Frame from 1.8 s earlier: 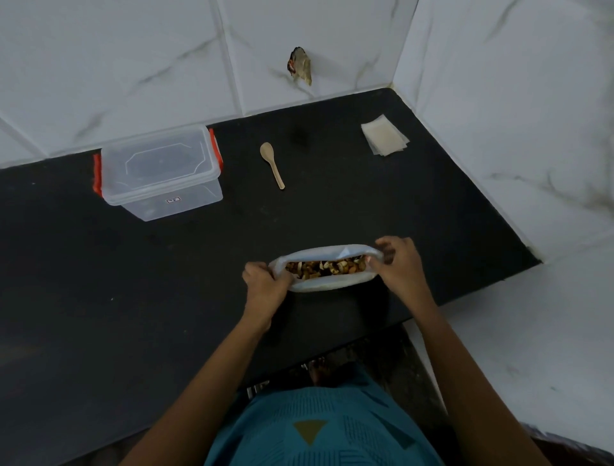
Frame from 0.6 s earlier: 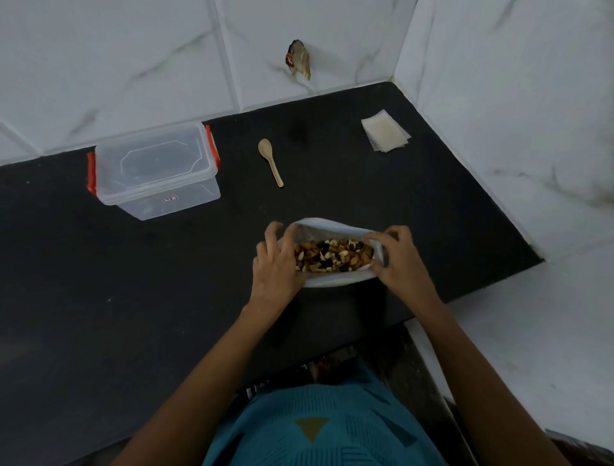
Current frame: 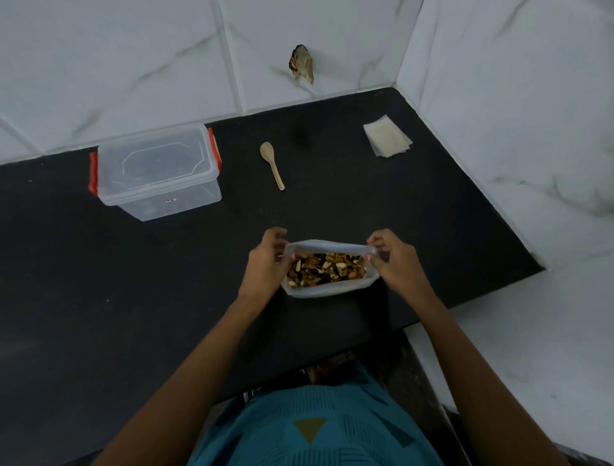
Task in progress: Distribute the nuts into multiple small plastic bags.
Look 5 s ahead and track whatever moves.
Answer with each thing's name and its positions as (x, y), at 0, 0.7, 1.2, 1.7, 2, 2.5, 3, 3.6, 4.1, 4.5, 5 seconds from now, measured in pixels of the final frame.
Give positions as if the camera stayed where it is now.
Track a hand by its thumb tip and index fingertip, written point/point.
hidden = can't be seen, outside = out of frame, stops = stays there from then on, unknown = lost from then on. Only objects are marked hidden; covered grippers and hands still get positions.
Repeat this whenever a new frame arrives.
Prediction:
white plastic bag of mixed nuts: (328, 269) (329, 255) (329, 262) (329, 266) (330, 262) (329, 262) (328, 264) (333, 262) (331, 271) (331, 272) (347, 242)
left hand: (291, 251)/(288, 232) (287, 235)/(274, 210) (280, 247)/(273, 244) (283, 264)/(286, 265) (282, 260)/(286, 256) (295, 268)/(293, 253) (294, 275)/(288, 272) (299, 271)/(304, 259) (304, 272)/(289, 266) (314, 277)/(307, 272) (318, 231)/(315, 226)
right hand: (368, 255)/(366, 244) (374, 249)/(378, 234) (374, 252)/(375, 245) (375, 263)/(373, 265) (375, 263)/(371, 262) (365, 270)/(368, 256) (365, 273)/(368, 269) (369, 284)/(375, 271) (394, 266)/(388, 267) (336, 251)/(332, 245) (368, 229)/(367, 225)

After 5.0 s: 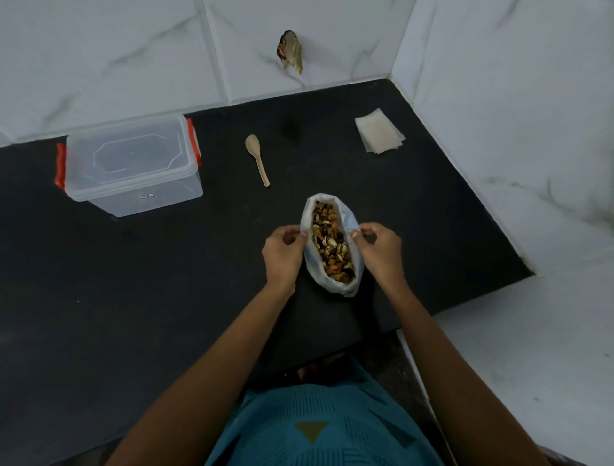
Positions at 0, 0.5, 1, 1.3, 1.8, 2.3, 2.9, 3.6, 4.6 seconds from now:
small clear zip bag: hidden hidden hidden hidden (375, 130) (378, 128) (337, 155) (237, 273) (245, 267)
left hand: (302, 231)/(299, 226) (316, 238)/(310, 234) (311, 186)/(311, 178) (353, 144)/(356, 139) (371, 130)/(360, 136) (365, 129)/(361, 132) (325, 150)/(317, 144) (223, 258)/(222, 238) (232, 261)/(226, 246)
right hand: (355, 230)/(354, 226) (355, 232)/(356, 226) (373, 185)/(371, 178) (392, 137)/(391, 132) (382, 134)/(389, 126) (384, 127)/(389, 124) (347, 157)/(348, 154) (254, 257)/(250, 248) (258, 253)/(257, 246)

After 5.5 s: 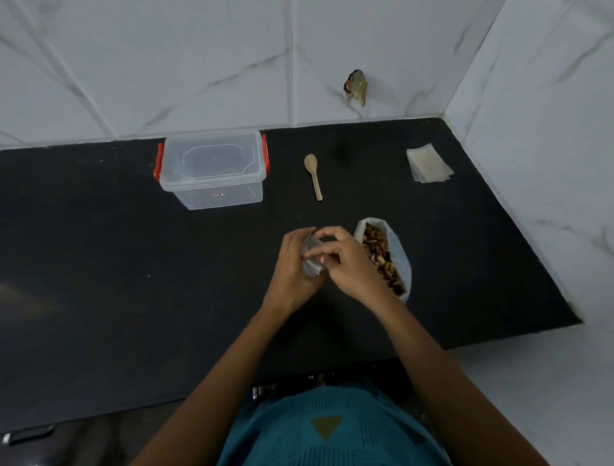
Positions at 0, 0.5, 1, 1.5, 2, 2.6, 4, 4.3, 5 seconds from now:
small clear zip bag: (313, 257) (313, 251) (295, 235) (292, 219) (298, 225) (336, 262) (357, 272) stops
small wooden spoon: (314, 177) (314, 177) (314, 177) (314, 176) (330, 179) (410, 242) (416, 263) (403, 259) (401, 261)
left hand: (330, 268)/(314, 226) (331, 264)/(318, 223) (318, 242)/(299, 217) (311, 222)/(295, 204) (318, 229)/(304, 210) (354, 273)/(342, 249) (374, 282)/(366, 261) stops
right hand: (319, 253)/(302, 252) (319, 254)/(302, 248) (317, 221)/(306, 217) (312, 179)/(320, 182) (331, 183)/(332, 186) (419, 241)/(420, 233) (426, 261)/(424, 255) (409, 261)/(406, 253) (415, 256)/(411, 254)

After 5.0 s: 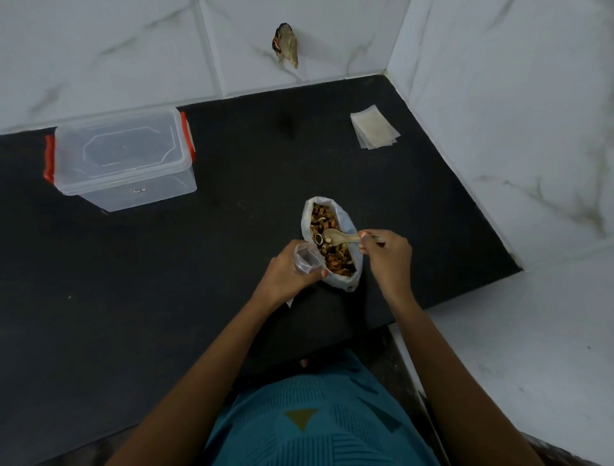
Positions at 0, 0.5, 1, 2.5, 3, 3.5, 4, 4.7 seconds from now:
small clear zip bag: (307, 258) (308, 259) (307, 259) (301, 240) (294, 242) (296, 257) stops
small wooden spoon: (352, 238) (349, 237) (348, 241) (322, 249) (331, 238) (358, 255) (343, 249) (357, 246)
left hand: (327, 269)/(318, 246) (326, 270)/(318, 246) (325, 270)/(318, 246) (326, 250)/(307, 222) (324, 250)/(298, 219) (321, 267)/(301, 236) (324, 270)/(309, 242) (319, 271)/(300, 235)
right hand: (364, 233)/(361, 231) (363, 229)/(357, 230) (362, 237)/(355, 238) (321, 246)/(317, 237) (344, 233)/(339, 228) (365, 257)/(361, 247) (352, 246)/(349, 240) (375, 244)/(368, 243)

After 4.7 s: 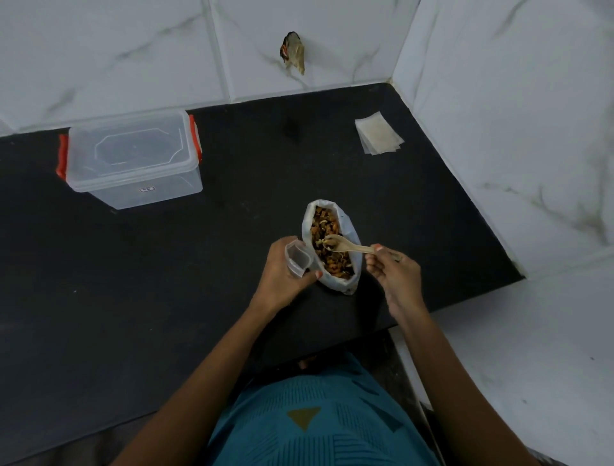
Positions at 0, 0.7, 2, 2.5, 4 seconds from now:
small clear zip bag: (298, 258) (300, 238) (298, 248) stops
small wooden spoon: (357, 248) (333, 240) (347, 242) (347, 235) (346, 236)
left hand: (319, 272)/(301, 237) (329, 249)/(305, 217) (321, 260)/(302, 228) (321, 256)/(303, 228) (324, 258)/(308, 229)
right hand: (375, 246)/(369, 246) (346, 239)/(340, 229) (351, 243)/(349, 234) (357, 233)/(353, 228) (359, 234)/(354, 234)

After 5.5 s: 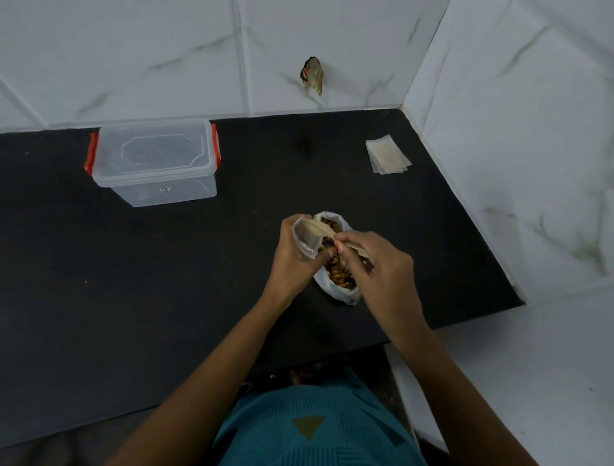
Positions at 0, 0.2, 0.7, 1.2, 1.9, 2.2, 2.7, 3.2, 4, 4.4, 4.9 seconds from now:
small clear zip bag: (308, 237) (308, 239) (296, 246) (297, 250) (326, 237) (317, 241) (316, 238) (307, 240) (313, 236) (321, 237) (327, 240)
small wooden spoon: (335, 236) (339, 234) (359, 260) (347, 263) (351, 274) stops
left hand: (335, 248)/(312, 217) (333, 252)/(312, 219) (323, 259)/(300, 224) (323, 264)/(303, 228) (313, 241)/(317, 224) (305, 220)/(308, 218) (312, 226)/(314, 210) (305, 221)/(307, 214) (314, 220)/(317, 212) (311, 219)/(317, 209) (317, 220)/(322, 209)
right hand: (341, 243)/(336, 234) (348, 237)/(346, 225) (369, 264)/(368, 258) (352, 260)/(354, 261) (343, 235)/(338, 224) (332, 239)/(336, 229) (328, 221)/(353, 198) (328, 218)/(326, 209) (325, 222)/(325, 210) (334, 216)/(331, 211) (329, 219)/(329, 209)

